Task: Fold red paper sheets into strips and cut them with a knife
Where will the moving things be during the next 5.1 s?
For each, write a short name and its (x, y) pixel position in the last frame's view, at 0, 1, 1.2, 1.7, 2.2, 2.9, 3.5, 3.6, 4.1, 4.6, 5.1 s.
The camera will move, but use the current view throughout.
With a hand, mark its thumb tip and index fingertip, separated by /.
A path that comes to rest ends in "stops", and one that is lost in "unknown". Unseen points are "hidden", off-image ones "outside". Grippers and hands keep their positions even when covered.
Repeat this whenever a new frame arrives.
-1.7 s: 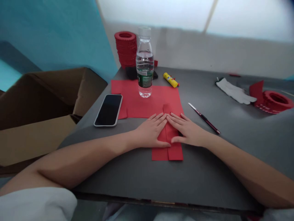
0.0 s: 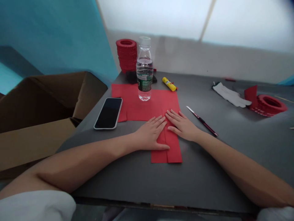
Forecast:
right hand: (168, 128)/(164, 114) (171, 145)/(166, 121) (172, 155)/(166, 124) stops

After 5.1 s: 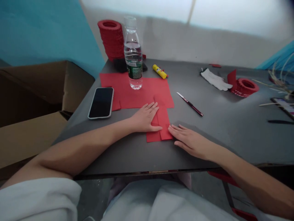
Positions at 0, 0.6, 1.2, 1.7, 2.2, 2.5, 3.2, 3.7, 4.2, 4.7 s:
right hand: (176, 143)/(166, 130) (178, 137)/(170, 125) (169, 140)/(165, 132) (171, 136)/(165, 132) (168, 137)/(163, 135) (168, 136)/(162, 134) (168, 137)/(160, 133) (168, 138)/(160, 133) (173, 125)/(166, 121) (172, 117)/(163, 112)

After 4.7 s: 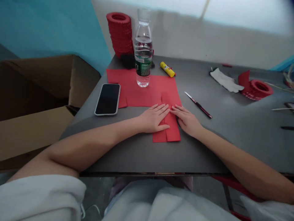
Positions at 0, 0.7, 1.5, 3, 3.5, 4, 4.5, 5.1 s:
folded red paper: (166, 118) (166, 118) (166, 118) (167, 126) (170, 130) (163, 129) (169, 128) (167, 134)
right hand: (179, 117)/(170, 112) (193, 147)/(177, 136) (186, 145)/(175, 135) unknown

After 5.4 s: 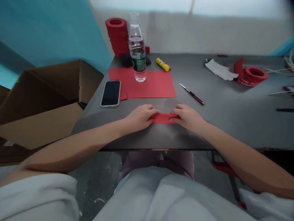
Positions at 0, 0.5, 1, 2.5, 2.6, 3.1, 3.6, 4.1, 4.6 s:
left hand: (153, 118)/(158, 112) (159, 132)/(158, 114) (166, 144)/(171, 122) (168, 144)/(171, 120) (167, 144)/(169, 120) (151, 146)/(153, 123) (166, 140)/(172, 121) stops
right hand: (171, 118)/(170, 115) (169, 115)/(170, 111) (167, 114)/(169, 113) (169, 113)/(171, 112) (169, 113)/(171, 112) (169, 112)/(171, 111) (172, 110)/(174, 109) (172, 138)/(171, 121) (186, 132)/(184, 117)

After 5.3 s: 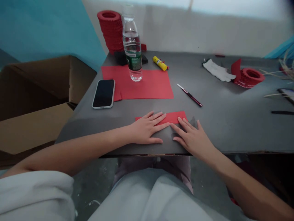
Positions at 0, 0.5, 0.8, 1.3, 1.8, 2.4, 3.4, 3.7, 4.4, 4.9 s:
left hand: (162, 143)/(170, 124) (157, 146)/(162, 125) (148, 151)/(150, 127) (156, 143)/(154, 127) (164, 148)/(164, 124) (160, 125)/(164, 123) (157, 122)/(171, 114) (153, 113)/(154, 111) (150, 119)/(159, 118) (152, 123)/(161, 121)
right hand: (174, 136)/(171, 124) (170, 138)/(167, 124) (171, 137)/(167, 123) (170, 137)/(167, 123) (182, 131)/(180, 121) (181, 121)/(176, 112) (179, 118)/(175, 114) (184, 108)/(183, 109) (170, 120)/(164, 116) (165, 121)/(161, 112)

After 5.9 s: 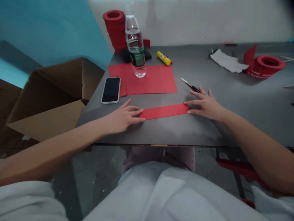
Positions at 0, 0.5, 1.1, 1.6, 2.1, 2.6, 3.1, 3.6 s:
folded red paper: (163, 112) (163, 110) (158, 110) (158, 111) (160, 115) (159, 111) (164, 122) (161, 117)
knife with dark red handle: (194, 88) (194, 88) (195, 88) (205, 104) (213, 141) (207, 107) (217, 135) hidden
left hand: (128, 120)/(145, 121) (148, 114)/(154, 113) (166, 116)/(172, 115) (160, 112)/(174, 110) (167, 132)/(176, 112) (176, 125)/(182, 101) (165, 128)/(178, 119) (169, 129)/(175, 114)
right hand: (188, 111)/(185, 103) (187, 113)/(186, 107) (197, 92)/(197, 91) (213, 114)/(211, 109) (220, 154)/(217, 140) (178, 122)/(179, 117) (186, 129)/(178, 120) unknown

